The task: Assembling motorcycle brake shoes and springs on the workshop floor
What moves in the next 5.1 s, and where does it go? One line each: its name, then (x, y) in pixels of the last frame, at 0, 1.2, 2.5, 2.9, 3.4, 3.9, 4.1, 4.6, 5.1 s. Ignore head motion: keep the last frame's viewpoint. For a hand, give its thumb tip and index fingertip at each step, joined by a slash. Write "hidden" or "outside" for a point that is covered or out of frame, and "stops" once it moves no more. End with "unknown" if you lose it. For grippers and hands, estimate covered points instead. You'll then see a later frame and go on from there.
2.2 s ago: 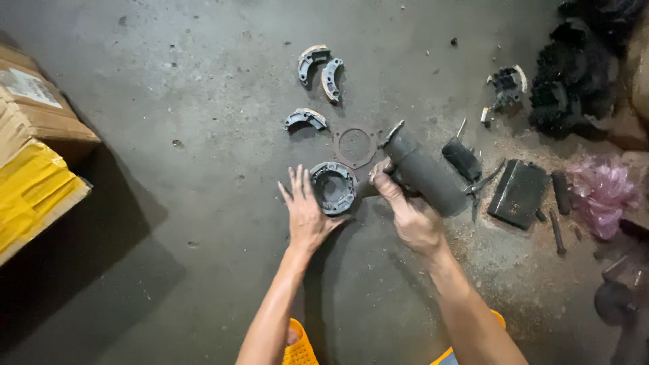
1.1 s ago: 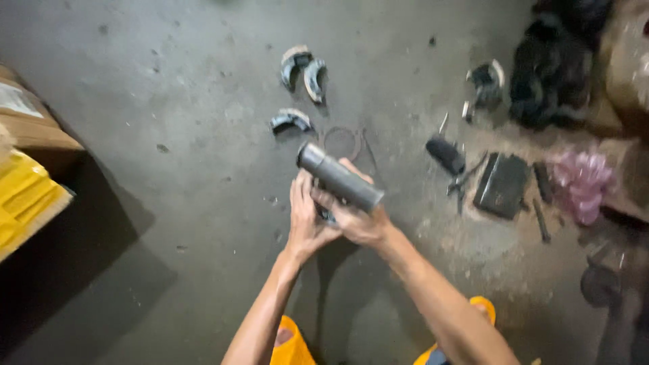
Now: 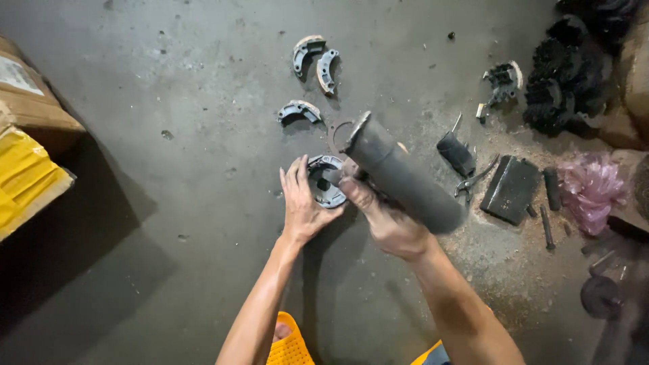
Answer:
T-shaped steel hammer: (398, 176) (417, 158) (400, 160) (424, 165) (418, 163) (471, 146) (464, 153) (413, 168) (384, 163)
round brake shoe assembly: (326, 181) (317, 170) (332, 176) (331, 173) (331, 174) (325, 185) (319, 174) (319, 180) (329, 181)
left hand: (343, 207)/(305, 157) (344, 211)/(293, 177) (362, 205)/(313, 154) (352, 199)/(311, 151) (354, 202)/(311, 153) (346, 208)/(300, 163) (340, 198)/(294, 156) (328, 215)/(292, 161) (347, 213)/(307, 161)
right hand: (345, 182)/(340, 182) (370, 153)/(368, 163) (338, 173)/(339, 160) (353, 175)/(365, 144) (353, 173)/(350, 160) (401, 147)/(410, 148) (408, 157)/(415, 157) (374, 169)/(376, 176) (346, 166)/(345, 167)

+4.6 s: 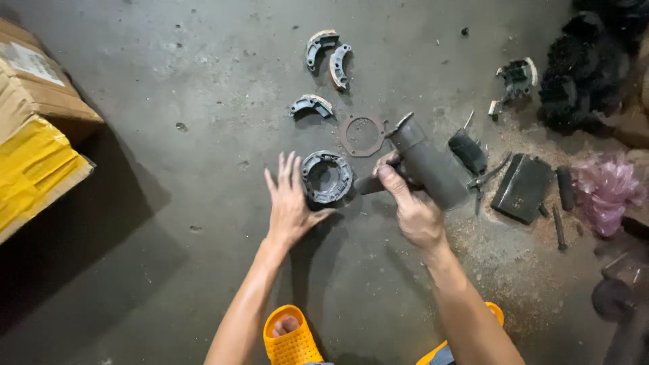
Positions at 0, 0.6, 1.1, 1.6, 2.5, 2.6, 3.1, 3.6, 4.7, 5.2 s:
T-shaped steel hammer: (421, 167) (392, 161) (421, 160) (406, 174) (374, 166) (354, 156) (358, 157) (370, 155) (363, 150) (359, 148)
round brake shoe assembly: (327, 177) (336, 178) (340, 178) (338, 177) (337, 181) (335, 186) (337, 186) (339, 179) (339, 175) (340, 174)
left hand: (333, 212)/(300, 157) (353, 211)/(316, 158) (362, 211)/(320, 158) (361, 210)/(317, 155) (360, 212)/(320, 159) (360, 216)/(323, 162) (353, 213)/(319, 157) (353, 212)/(325, 157) (359, 205)/(319, 151) (364, 208)/(324, 149)
right hand: (382, 167)/(384, 174) (355, 163)/(353, 163) (355, 168)/(351, 140) (397, 153)/(378, 144) (378, 151)/(351, 150) (329, 167)/(336, 160) (330, 154)/(339, 158) (342, 165)/(343, 155) (336, 157)/(337, 150) (332, 158)/(340, 154)

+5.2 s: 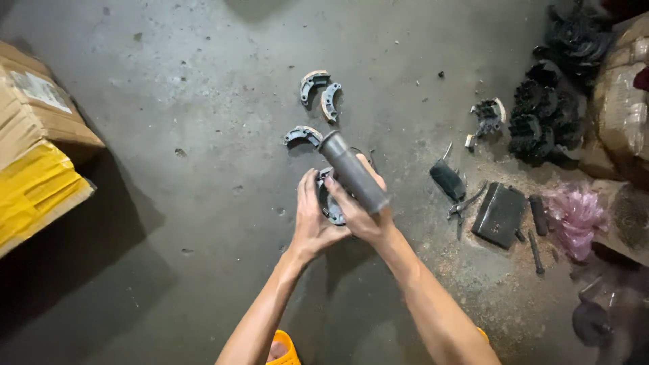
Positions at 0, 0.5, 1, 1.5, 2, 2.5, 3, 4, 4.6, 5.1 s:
T-shaped steel hammer: (353, 173) (357, 173) (370, 170) (399, 177) (384, 185) (365, 190) (349, 179) (392, 181) (396, 187) (365, 188)
left hand: (355, 230)/(318, 174) (355, 233)/(319, 174) (347, 236)/(321, 177) (320, 233)/(301, 171) (345, 229)/(307, 181) (352, 230)/(315, 180) (352, 237)/(320, 179) (343, 229)/(312, 178) (351, 234)/(318, 177) (352, 231)/(322, 175)
right hand: (328, 182)/(335, 179) (327, 176)/(331, 171) (341, 182)/(344, 184) (363, 179)/(365, 188) (338, 183)/(335, 190) (327, 188)/(331, 192) (328, 190)/(326, 196) (346, 175)/(352, 183) (341, 191)/(345, 182) (340, 191)/(340, 190)

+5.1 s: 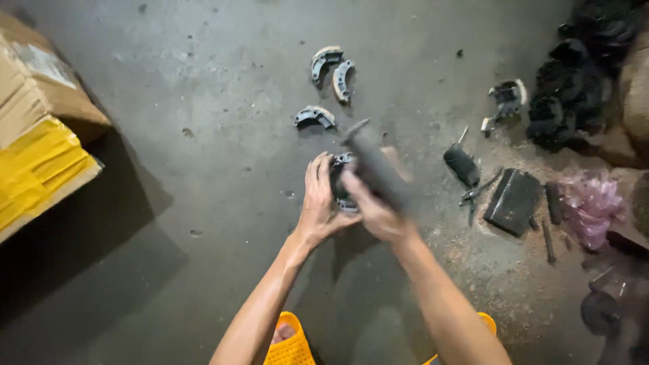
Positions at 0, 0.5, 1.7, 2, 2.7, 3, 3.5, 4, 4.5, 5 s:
T-shaped steel hammer: (377, 170) (371, 160) (414, 181) (407, 176) (376, 170) (406, 185) (418, 175) (413, 173) (403, 191) (400, 195)
round brake shoe assembly: (345, 184) (345, 183) (331, 190) (338, 187) (340, 183) (334, 180) (340, 184) (333, 186) (331, 193) (338, 201)
left hand: (359, 215)/(331, 157) (364, 216)/(335, 157) (339, 224)/(311, 165) (351, 215)/(320, 165) (363, 214)/(326, 158) (351, 213)/(316, 159) (353, 220)/(323, 164) (321, 220)/(328, 156) (337, 220)/(312, 169) (333, 238)/(316, 191)
right hand: (351, 173)/(351, 172) (343, 166)/(349, 167) (375, 181)/(373, 193) (366, 176)/(363, 191) (342, 169)/(349, 173) (338, 176)/(348, 183) (361, 169)/(360, 175) (375, 172)/(377, 178) (368, 196)/(369, 199) (366, 199)/(365, 202)

